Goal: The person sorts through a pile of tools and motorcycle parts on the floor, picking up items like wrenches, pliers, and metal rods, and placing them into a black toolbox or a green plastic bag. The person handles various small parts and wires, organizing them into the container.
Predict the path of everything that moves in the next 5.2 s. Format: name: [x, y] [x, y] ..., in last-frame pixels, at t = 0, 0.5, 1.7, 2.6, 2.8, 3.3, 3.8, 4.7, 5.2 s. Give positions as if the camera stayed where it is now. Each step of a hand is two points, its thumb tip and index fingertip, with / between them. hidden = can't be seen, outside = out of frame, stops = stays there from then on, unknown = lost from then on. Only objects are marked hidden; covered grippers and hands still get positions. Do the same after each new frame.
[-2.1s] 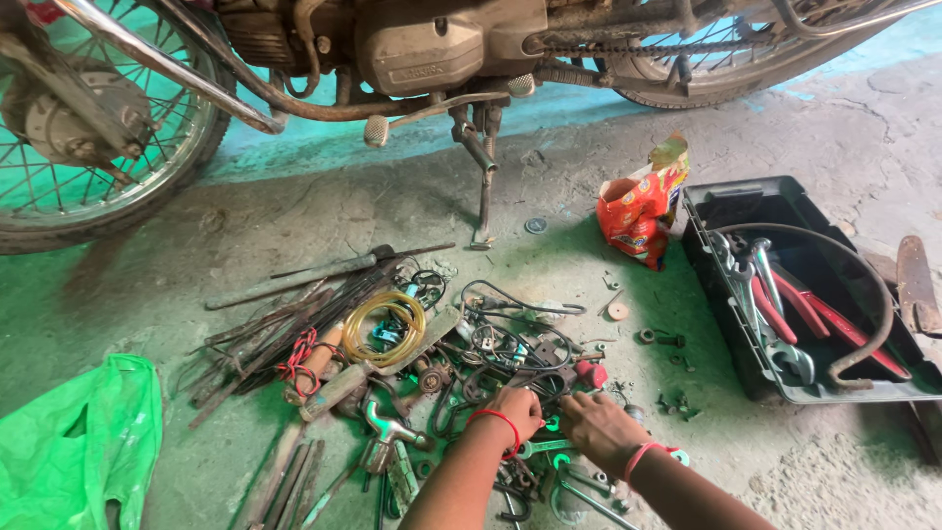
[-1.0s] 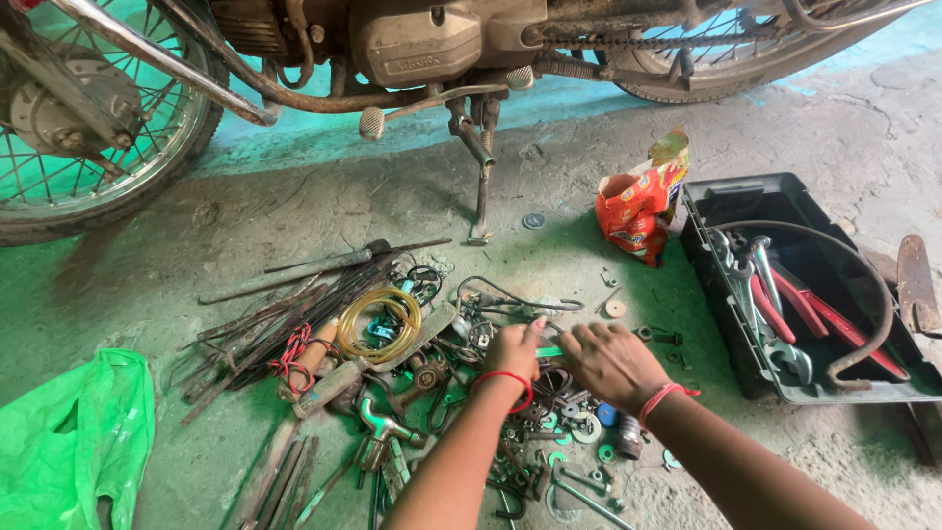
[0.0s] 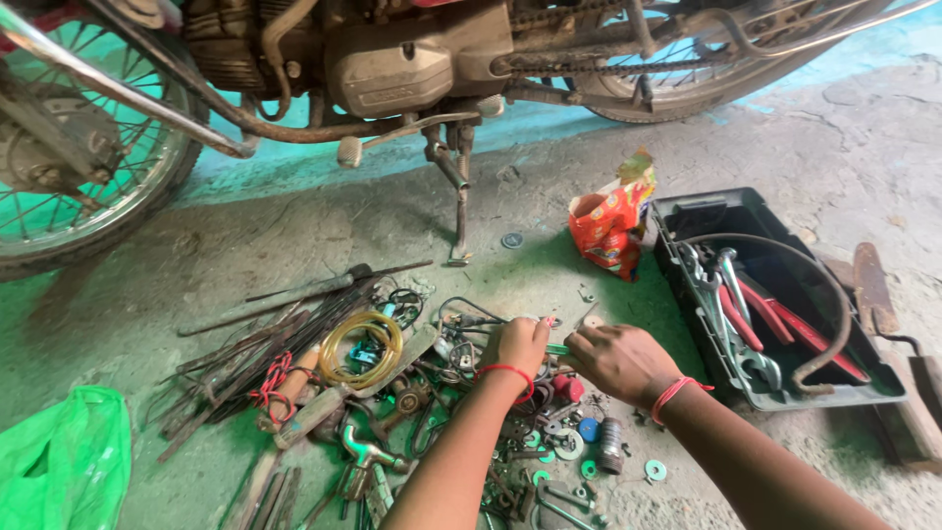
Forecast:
small steel open-end wrench: [558, 350] [659, 260] [717, 291] hidden hidden hidden hidden hidden hidden
long thin bolt: hidden hidden hidden hidden hidden hidden [567, 359] [581, 350] [588, 364]
left hand: [549, 317]/[540, 336] [647, 276]/[633, 262] [617, 357]/[616, 331] [534, 384]/[545, 372] [532, 385]/[544, 371] [560, 348]/[557, 354] [551, 351]/[560, 350] [557, 334]/[551, 313] [564, 350]/[555, 325]
right hand: [564, 364]/[577, 350] [678, 288]/[676, 264] [662, 313]/[648, 298] [566, 474]/[570, 460] [568, 491]/[574, 472] [562, 369]/[557, 377] [580, 355]/[579, 358] [572, 355]/[564, 361] [585, 382]/[593, 370]

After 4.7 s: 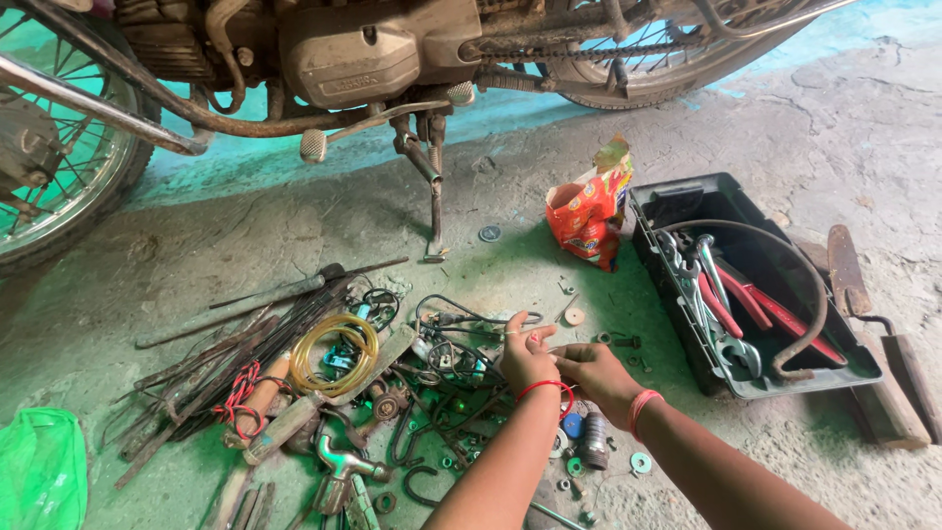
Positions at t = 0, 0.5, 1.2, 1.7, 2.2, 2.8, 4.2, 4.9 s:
long thin bolt: [556, 353] [565, 368] hidden hidden hidden [659, 398] stops
wooden-handled scraper: [331, 395] [331, 395] [331, 395] [331, 395] [331, 395] [331, 395] [323, 399] [323, 413]
left hand: [533, 336]/[527, 314] [542, 351]/[532, 325] [558, 374]/[553, 355] [556, 385]/[569, 364] [539, 398]/[539, 369] [482, 409]/[488, 386] [439, 338]/[457, 335] [345, 287]/[379, 282]
right hand: [549, 358]/[541, 364] [563, 384]/[571, 371] [610, 365]/[614, 360] [658, 372]/[652, 372] [660, 365]/[664, 377] [496, 487]/[505, 459] [490, 379]/[497, 374] [521, 369]/[540, 378]

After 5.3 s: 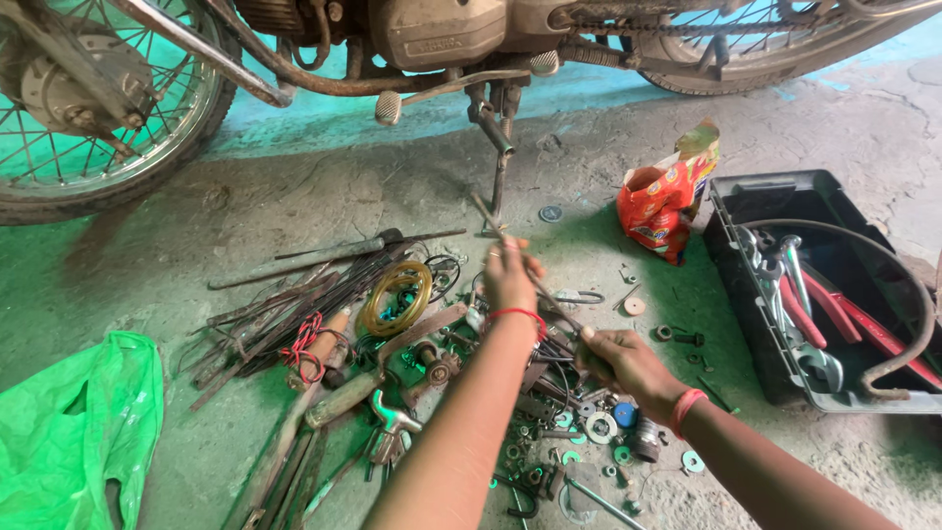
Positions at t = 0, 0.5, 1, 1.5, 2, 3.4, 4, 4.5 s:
thin metal rod with bent tip: [536, 281] [623, 224] [739, 241] [749, 266] [739, 271] hidden hidden hidden
wooden-handled scraper: [387, 362] [387, 362] [387, 362] [387, 362] [387, 362] [374, 366] [390, 360] [482, 263]
left hand: [508, 241]/[525, 248] [650, 296]/[642, 283] [779, 316]/[751, 298] [827, 330]/[786, 321] [751, 324]/[725, 316] [425, 362]/[409, 330] [412, 348]/[410, 350] [473, 235]/[466, 243]
right hand: [586, 333]/[581, 368] [651, 315]/[656, 303] [754, 321]/[761, 320] [795, 337]/[792, 328] [767, 328]/[772, 309] [499, 353]/[498, 344] [526, 354]/[513, 348] [511, 330]/[507, 311]

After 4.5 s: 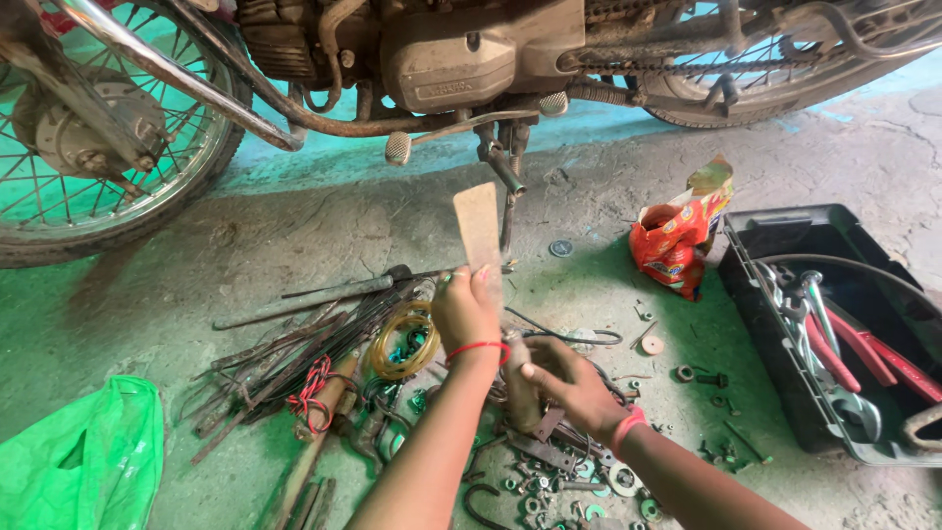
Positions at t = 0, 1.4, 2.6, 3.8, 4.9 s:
wooden-handled scraper: [496, 306] [549, 372] [542, 361] [638, 292] [803, 335]
left hand: [482, 269]/[475, 277] [557, 335]/[544, 325] [521, 310]/[520, 313] [658, 323]/[644, 310] [888, 337]/[851, 355]
right hand: [525, 368]/[519, 347] [595, 363]/[596, 321] [566, 382]/[539, 416] [638, 363]/[662, 332] [823, 372]/[857, 355]

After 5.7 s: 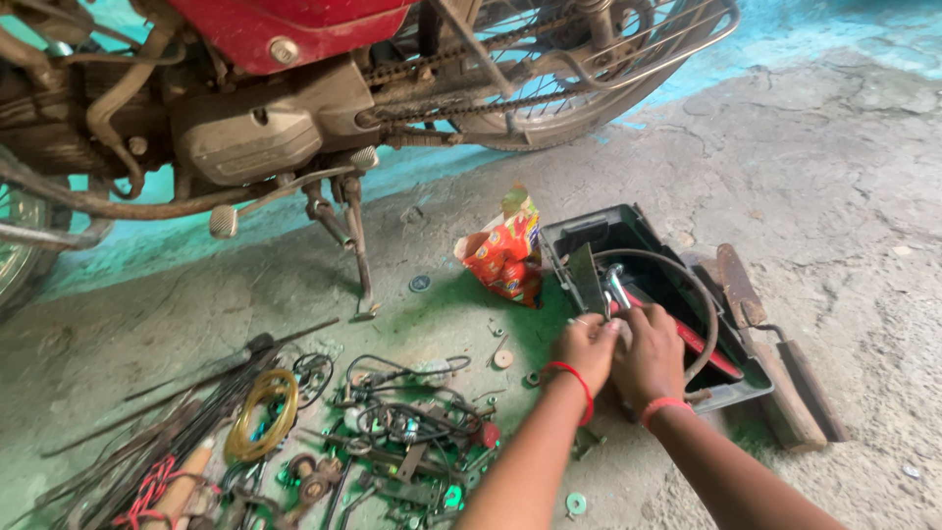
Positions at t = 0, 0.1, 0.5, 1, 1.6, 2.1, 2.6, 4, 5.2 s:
chrome water tap: outside outside outside outside outside outside [287, 528] [367, 396] [651, 317]
left hand: [617, 322]/[605, 323] [585, 329]/[573, 323] [463, 381]/[456, 368] [352, 434]/[349, 425] [271, 522]/[262, 514] outside [313, 515]/[310, 524] [364, 388]/[392, 404] [643, 286]/[637, 301]
right hand: [613, 330]/[619, 316] [588, 334]/[588, 317] [498, 367]/[492, 356] [414, 431]/[404, 413] [300, 500]/[292, 492] outside/[264, 514] [302, 521]/[292, 478] [394, 386]/[402, 389] [659, 322]/[662, 306]

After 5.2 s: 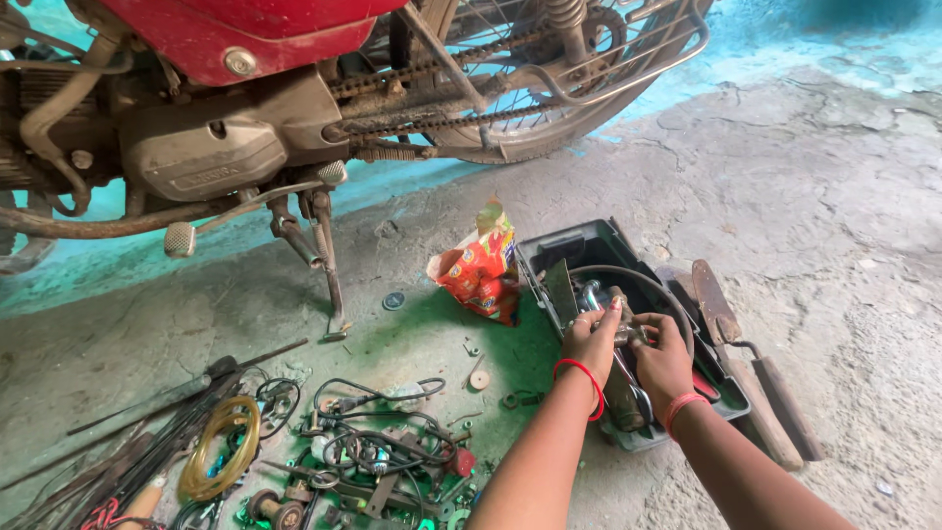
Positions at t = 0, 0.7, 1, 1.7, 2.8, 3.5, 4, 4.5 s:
chrome water tap: [624, 333] [633, 341] [641, 369] [641, 369] hidden hidden hidden hidden
left hand: [616, 301]/[610, 315] [638, 299]/[636, 317] [552, 323]/[544, 337] [351, 457]/[339, 457] outside outside/[357, 525] outside/[368, 524] [336, 522]/[329, 500]
right hand: [632, 335]/[635, 319] [614, 319]/[623, 310] [585, 325]/[581, 310] [388, 415]/[378, 406] outside outside outside/[386, 529] [366, 483]/[363, 466]

